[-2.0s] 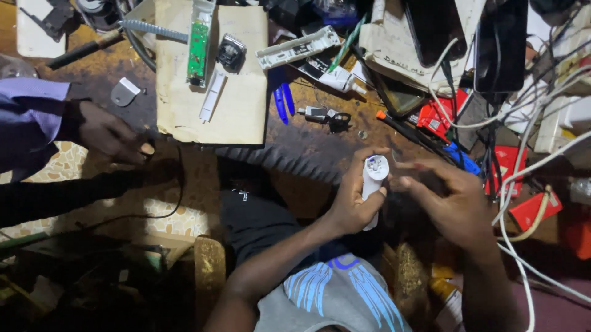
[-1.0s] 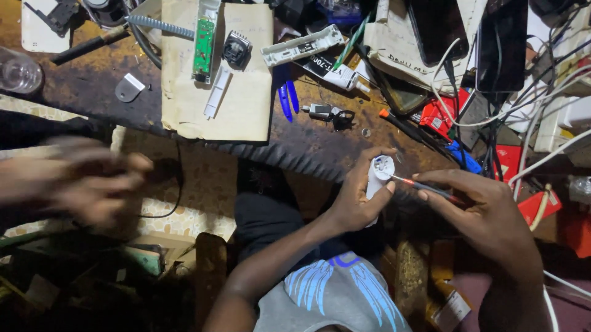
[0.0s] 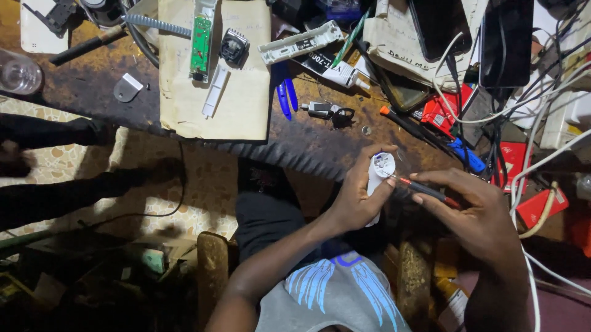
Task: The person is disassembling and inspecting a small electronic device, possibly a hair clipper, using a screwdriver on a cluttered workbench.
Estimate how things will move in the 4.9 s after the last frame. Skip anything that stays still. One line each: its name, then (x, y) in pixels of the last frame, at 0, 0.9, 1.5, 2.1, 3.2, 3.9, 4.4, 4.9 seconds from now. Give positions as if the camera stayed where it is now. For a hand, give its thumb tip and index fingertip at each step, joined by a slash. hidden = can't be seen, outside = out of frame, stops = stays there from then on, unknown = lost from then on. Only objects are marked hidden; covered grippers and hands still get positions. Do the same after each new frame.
white hair clipper body: (379, 182) (378, 181) (377, 185) (374, 198) (373, 196) (384, 193) (389, 193) (389, 192)
red and black screwdriver: (428, 191) (426, 189) (423, 190) (428, 192) (433, 197) (436, 206) stops
left hand: (392, 177)/(395, 149) (393, 177)/(393, 149) (385, 183)/(390, 149) (384, 168)/(389, 173) (393, 173)/(391, 178) (399, 190)/(400, 178) (412, 186)/(401, 184) (414, 185)/(401, 187)
right hand: (416, 202)/(416, 180) (412, 199)/(412, 176) (411, 201)/(409, 179) (415, 203)/(415, 181) (424, 205)/(424, 185) (432, 212)/(428, 194) (426, 215)/(423, 195) (425, 214)/(422, 194)

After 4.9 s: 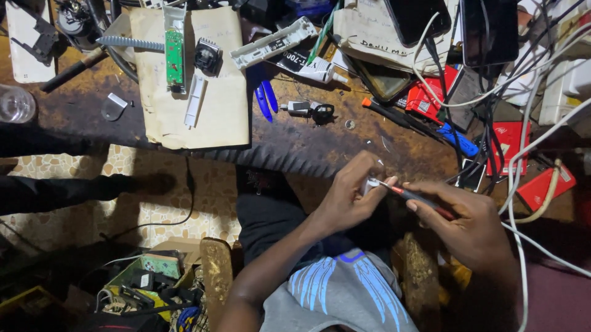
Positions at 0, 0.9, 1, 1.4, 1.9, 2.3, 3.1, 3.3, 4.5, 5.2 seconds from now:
white hair clipper body: (368, 188) (358, 189) (359, 189) (360, 187) (362, 187) (364, 187) (369, 186) (370, 184) (373, 180) (342, 175)
red and black screwdriver: (417, 199) (409, 195) (409, 195) (407, 197) (408, 199) (408, 202) (409, 201) (409, 201) (408, 204) (371, 196)
left hand: (393, 179)/(380, 182) (387, 173)/(374, 178) (387, 173)/(375, 178) (386, 172)/(374, 176) (387, 172)/(373, 177) (388, 172)/(379, 179) (387, 173)/(377, 180) (387, 175)/(380, 180) (389, 183)/(386, 161) (356, 179)/(352, 157)
right hand: (411, 207)/(407, 186) (401, 201)/(400, 183) (401, 202)/(399, 182) (400, 203)/(400, 183) (396, 202)/(401, 186) (399, 203)/(401, 185) (401, 212)/(402, 189) (397, 216)/(400, 189) (404, 214)/(404, 194) (381, 200)/(376, 187)

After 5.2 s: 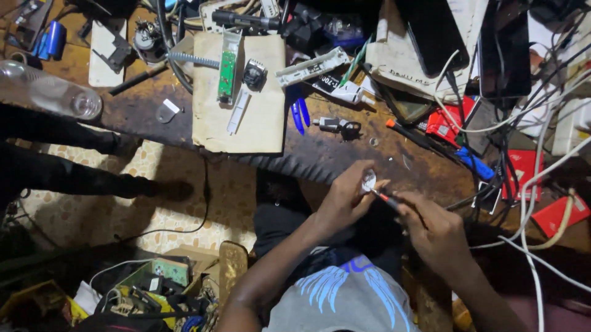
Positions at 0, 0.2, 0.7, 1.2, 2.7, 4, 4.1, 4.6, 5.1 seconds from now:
white hair clipper body: (368, 184) (372, 186) (372, 188) (373, 186) (373, 186) (369, 190) (370, 190) (369, 193) (351, 191)
red and black screwdriver: (393, 205) (397, 207) (397, 210) (396, 209) (398, 203) (388, 213) (391, 211) (391, 217) (395, 200)
left hand: (381, 188)/(378, 167) (385, 189)/(382, 170) (385, 188)/(381, 172) (387, 187)/(384, 175) (384, 191)/(385, 167) (378, 194)/(377, 176) (376, 196)/(379, 177) (386, 192)/(379, 177) (368, 181)/(360, 166)
right hand: (403, 209)/(399, 197) (409, 210)/(398, 209) (396, 221)/(394, 206) (390, 219)/(393, 203) (397, 209)/(395, 201) (394, 211)/(380, 216) (394, 220)/(388, 198) (382, 220)/(378, 208) (405, 217)/(401, 200)

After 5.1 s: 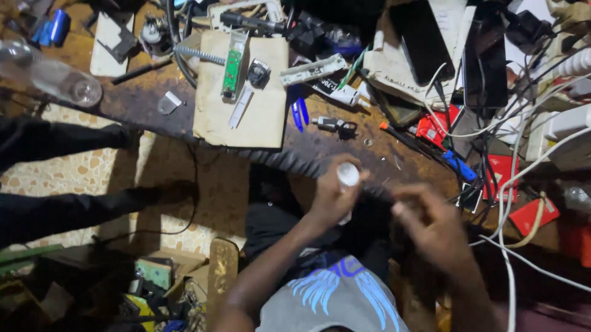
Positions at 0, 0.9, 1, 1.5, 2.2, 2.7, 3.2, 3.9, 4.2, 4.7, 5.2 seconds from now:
white hair clipper body: (347, 186) (302, 213) (303, 212) (323, 190) (334, 203) (338, 213) (341, 217) (340, 214) (340, 217) (340, 223) (337, 223)
red and black screwdriver: (388, 196) (386, 154) (386, 150) (385, 128) stops
black and silver clipper blade head: (346, 129) (350, 129) (359, 122) (361, 145) (363, 180) (373, 201) (381, 207) (376, 217) (374, 221) (376, 231) (377, 234)
left hand: (363, 177)/(356, 163) (309, 181)/(306, 169) (310, 178)/(309, 168) (339, 156)/(338, 149) (355, 173)/(356, 163) (372, 202)/(367, 180) (375, 208)/(373, 190) (366, 212)/(363, 205) (365, 212)/(360, 202) (367, 219)/(358, 211) (367, 224)/(358, 217)
right hand: (397, 211)/(394, 195) (345, 136)/(348, 121) (356, 132)/(358, 120) (367, 158)/(370, 151) (360, 195)/(369, 174) (371, 214)/(374, 181) (378, 219)/(383, 192) (380, 230)/(384, 226) (381, 242)/(382, 236) (379, 245)/(387, 244) (379, 247)/(387, 250)

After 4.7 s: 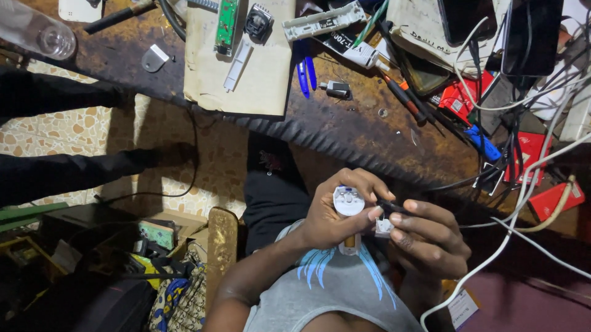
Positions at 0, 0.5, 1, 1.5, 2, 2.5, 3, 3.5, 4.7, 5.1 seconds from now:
white hair clipper body: (348, 213) (345, 214) (344, 212) (350, 211) (353, 208) (354, 204) (355, 206) (341, 201) (346, 201) (348, 200)
black and silver clipper blade head: (386, 219) (388, 222) (387, 221) (386, 219) (389, 208) (397, 189) (398, 168) (384, 157) (379, 173) (376, 178)
left hand: (380, 211)/(370, 200) (380, 217)/(369, 209) (379, 215)/(367, 208) (263, 157)/(331, 203) (370, 163)/(385, 147) (384, 214)/(382, 167) (373, 191)/(381, 159) (368, 176)/(372, 161) stops
right hand: (389, 236)/(398, 235) (389, 239)/(398, 242) (388, 235)/(395, 243) (385, 236)/(398, 232) (386, 215)/(395, 218) (398, 197)/(409, 198) (406, 168)/(419, 165) (394, 163)/(405, 158) (388, 185)/(399, 165) (377, 199)/(393, 174)

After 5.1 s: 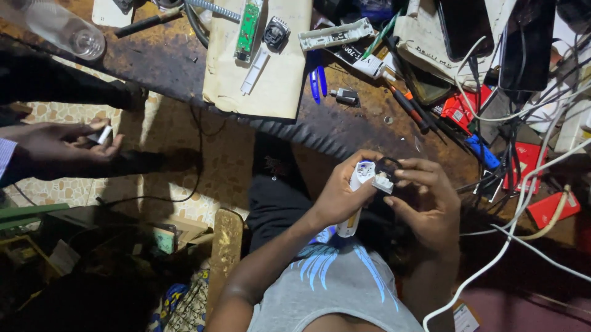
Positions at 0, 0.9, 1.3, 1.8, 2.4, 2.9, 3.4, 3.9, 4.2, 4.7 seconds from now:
white hair clipper body: (356, 196) (368, 201) (363, 210) (363, 213) (363, 218) (361, 217) (361, 217) (373, 206) stops
black and silver clipper blade head: (384, 176) (407, 183) (386, 190) (384, 193) (387, 198) (394, 206) (402, 205) (407, 202) stops
left hand: (380, 177)/(384, 161) (399, 209)/(391, 169) (382, 207)/(384, 172) (382, 205)/(387, 176) (372, 199)/(391, 182) (373, 194)/(392, 183) (382, 200)/(400, 184) (401, 219)/(399, 185) (404, 216)/(400, 183) (406, 221)/(397, 178)
right hand: (384, 196)/(400, 172) (425, 179)/(424, 176) (399, 193)/(402, 187) (392, 193)/(397, 189) (397, 197)/(401, 192) (400, 209)/(405, 207) (405, 207)/(406, 196) (416, 207)/(419, 187) (423, 211)/(417, 196) (426, 209)/(410, 188)

